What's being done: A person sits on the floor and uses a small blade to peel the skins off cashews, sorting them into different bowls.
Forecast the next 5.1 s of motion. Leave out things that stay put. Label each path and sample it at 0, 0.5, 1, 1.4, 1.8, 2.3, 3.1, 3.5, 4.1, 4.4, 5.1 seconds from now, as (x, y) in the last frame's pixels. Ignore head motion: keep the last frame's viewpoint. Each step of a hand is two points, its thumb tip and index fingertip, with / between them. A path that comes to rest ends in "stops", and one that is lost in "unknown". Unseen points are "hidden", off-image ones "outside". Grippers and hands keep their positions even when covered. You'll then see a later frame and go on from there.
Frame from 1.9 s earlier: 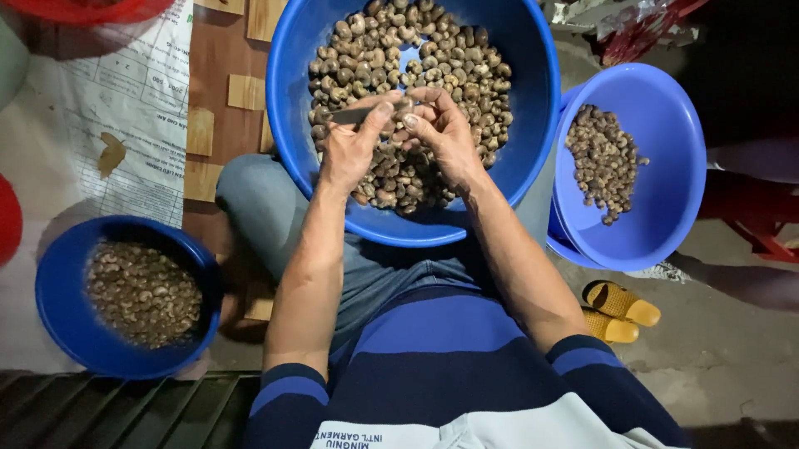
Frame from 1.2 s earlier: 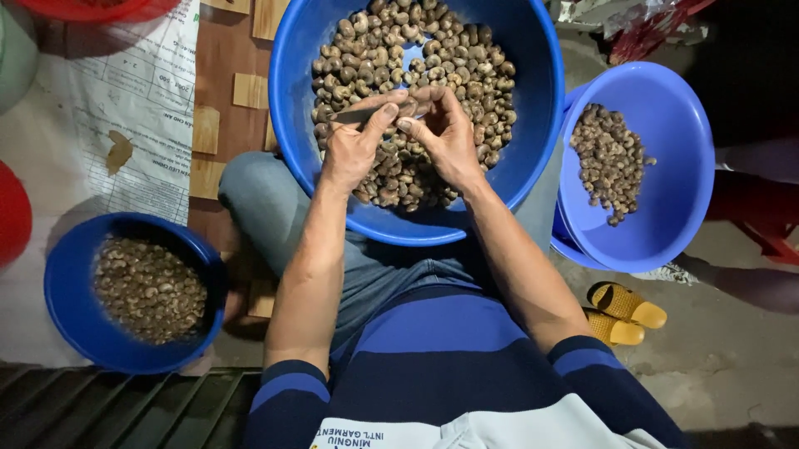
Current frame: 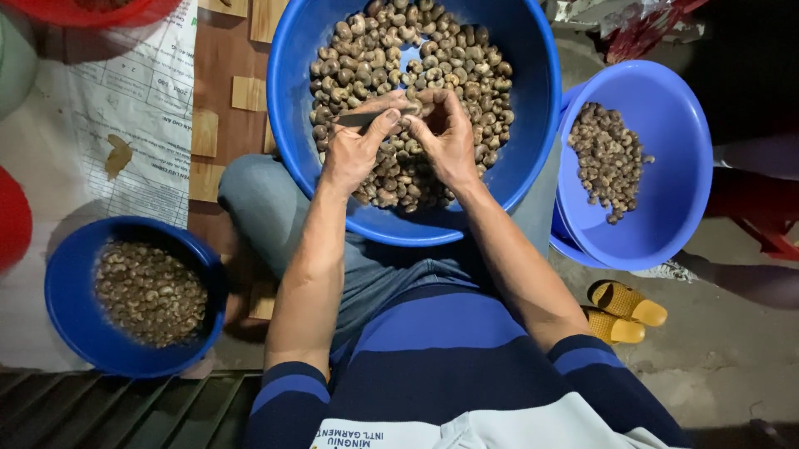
small dark peeling blade: (358, 120) (360, 120) (359, 119) (359, 120) (363, 123) (358, 123) (349, 113) (340, 109) (314, 111) (317, 112) (336, 114)
brown cashew nut: (411, 109) (412, 109) (413, 114) (409, 116) (409, 117) (408, 119) (612, 164) hidden hidden hidden hidden
left hand: (396, 108)/(405, 101) (398, 112)/(409, 106) (400, 112)/(406, 108) (397, 113)/(406, 107) (399, 115)/(407, 109) (396, 114)/(405, 109) (378, 103)/(385, 95) (366, 97)/(371, 90) (339, 87)/(345, 78) (343, 90)/(349, 83) (362, 97)/(368, 90)
right hand: (404, 118)/(420, 95) (407, 117)/(421, 94) (406, 119)/(415, 97) (401, 123)/(409, 105) (402, 125)/(408, 105) (403, 126)/(408, 114) (599, 160)/(606, 159) (580, 146)/(599, 134) (372, 171)/(360, 152) (382, 164)/(374, 154) (400, 121)/(403, 109)

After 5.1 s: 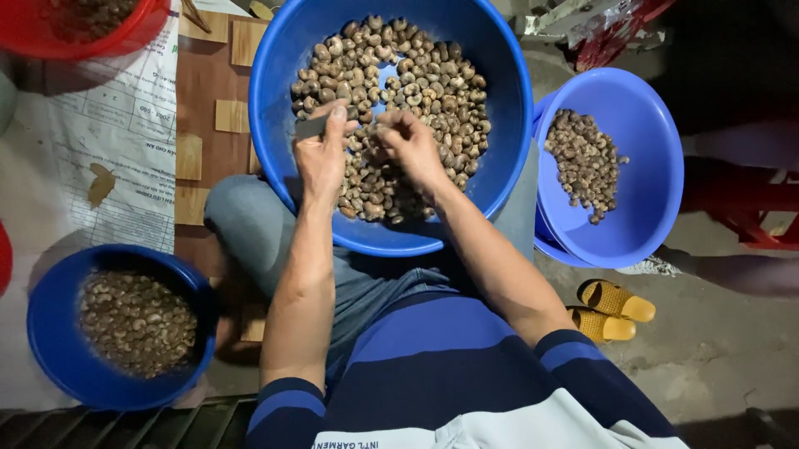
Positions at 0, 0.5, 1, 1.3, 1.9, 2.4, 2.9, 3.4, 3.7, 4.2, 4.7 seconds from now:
small dark peeling blade: (315, 127) (332, 130) (337, 131) (334, 133) (329, 130) (329, 133) (329, 132) (328, 132) (329, 135) (315, 123) (311, 122)
brown cashew nut: (381, 122) (373, 121) (377, 120) (375, 121) (374, 118) (377, 117) (380, 115) (377, 118) (384, 114) (528, 92) (571, 167)
left hand: (339, 109)/(345, 102) (363, 121)/(368, 114) (374, 125)/(379, 118) (368, 122)/(372, 115) (362, 116)/(371, 109) (363, 118)/(372, 108) (359, 120)/(372, 112) (360, 119)/(371, 109) (367, 120)/(376, 111) (345, 110)/(348, 96) (341, 111)/(344, 98)
right hand: (379, 130)/(381, 119) (377, 126)/(377, 114) (383, 122)/(376, 110) (377, 129)/(377, 107) (377, 130)/(380, 106) (383, 126)/(385, 105) (388, 124)/(387, 106) (382, 130)/(383, 112) (395, 122)/(386, 122) (525, 103)/(521, 88) (571, 168)/(573, 160)

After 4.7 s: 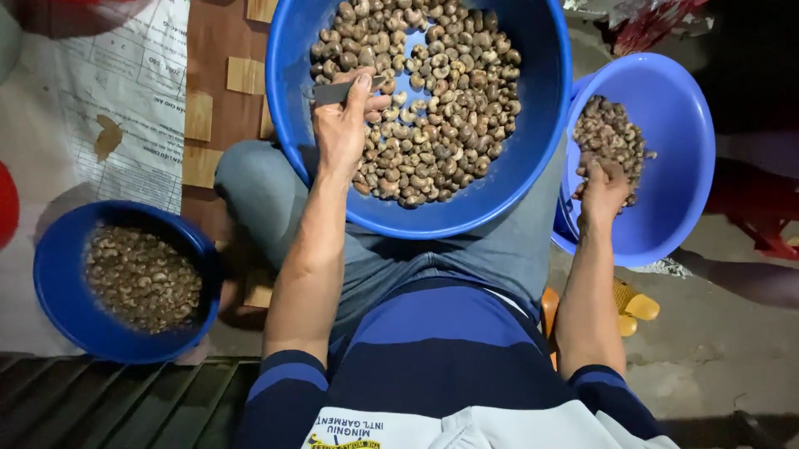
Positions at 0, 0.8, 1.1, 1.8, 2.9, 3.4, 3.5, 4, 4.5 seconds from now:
small dark peeling blade: (333, 92) (327, 90) (331, 94) (358, 103) (357, 106) (352, 105) (358, 107) (342, 98) (340, 93)
brown cashew nut: hidden hidden (417, 95) (409, 98) (406, 96) (412, 93) (413, 94) (473, 80) (600, 163)
left hand: (365, 83)/(369, 70) (358, 80)/(363, 70) (362, 84)/(367, 71) (394, 99)/(402, 87) (392, 100)/(398, 84) (391, 99)/(399, 84) (396, 102)/(402, 86) (379, 90)/(385, 73) (372, 82)/(378, 72)
right hand: (596, 165)/(598, 157) (434, 99)/(424, 76) (422, 116)/(417, 87) (407, 108)/(403, 85) (410, 110)/(411, 89) (415, 104)/(405, 97) (420, 102)/(407, 95) (478, 84)/(467, 83) (605, 160)/(606, 164)

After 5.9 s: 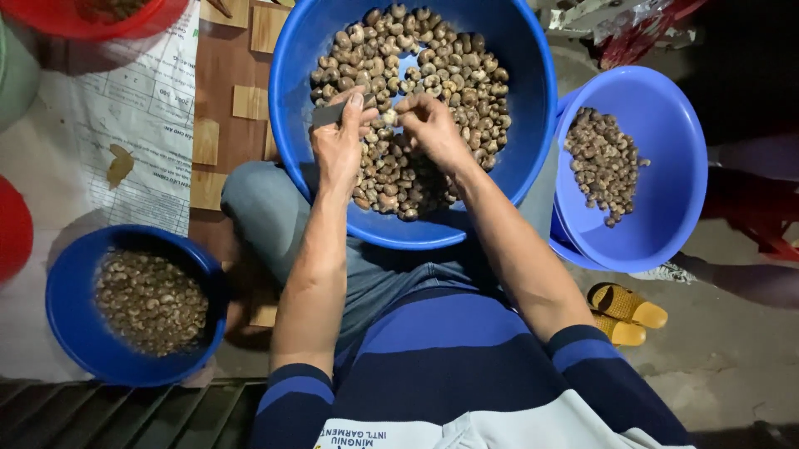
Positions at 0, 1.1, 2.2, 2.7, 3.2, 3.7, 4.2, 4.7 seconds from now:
small dark peeling blade: (331, 114) (333, 115) (357, 121) stops
left hand: (356, 99)/(362, 91) (357, 100)/(364, 92) (391, 112)/(399, 104) (398, 115)/(405, 109) stops

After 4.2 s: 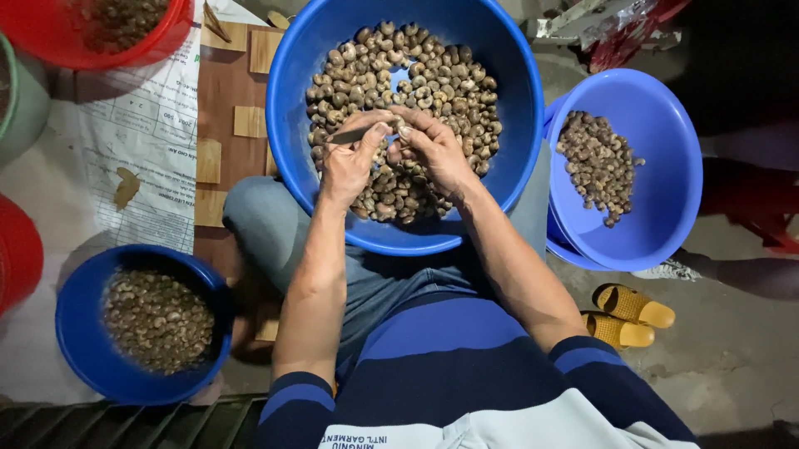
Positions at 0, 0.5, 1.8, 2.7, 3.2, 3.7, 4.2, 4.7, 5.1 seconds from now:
small dark peeling blade: (350, 135) (350, 134) (335, 126) (312, 127) (300, 129) (301, 129) (314, 129) (323, 127) (344, 130)
left hand: (387, 126)/(393, 120) (387, 125)/(395, 120) (362, 114)/(368, 107) (335, 107)/(341, 98) (321, 110)/(326, 95) (325, 108)/(331, 98) (335, 109)/(341, 102) (346, 113)/(352, 106) (375, 117)/(384, 111)
right hand: (404, 129)/(394, 109) (404, 131)/(397, 113) (491, 112)/(507, 92) (574, 119)/(585, 106) (394, 111)/(387, 92) (386, 112)/(384, 101) (388, 137)/(385, 123) (381, 142)/(382, 127) (398, 127)/(393, 110)

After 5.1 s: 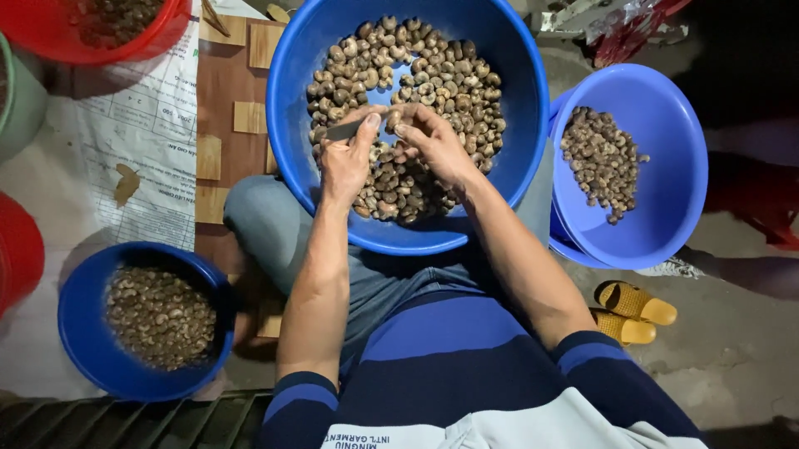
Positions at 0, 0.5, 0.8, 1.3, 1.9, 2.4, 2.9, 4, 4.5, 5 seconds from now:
small dark peeling blade: (345, 130) (351, 133) (354, 136) (357, 139) (350, 133) (349, 134) (350, 135) (282, 131) (287, 130) (320, 125)
left hand: (376, 116)/(384, 111) (384, 123)/(392, 117) (387, 127)/(394, 121) (392, 130)/(401, 126) (383, 127)/(391, 123) (386, 126)/(392, 119) (384, 126)/(391, 119) (302, 107)/(307, 93) (309, 109)/(316, 95) (348, 110)/(354, 100)
right hand: (398, 126)/(394, 109) (398, 134)/(400, 105) (397, 138)/(399, 107) (398, 136)/(400, 106) (397, 139)/(396, 111) (409, 128)/(396, 118) (427, 125)/(414, 121) (515, 109)/(519, 87) (352, 145)/(336, 132) (390, 127)/(382, 120)

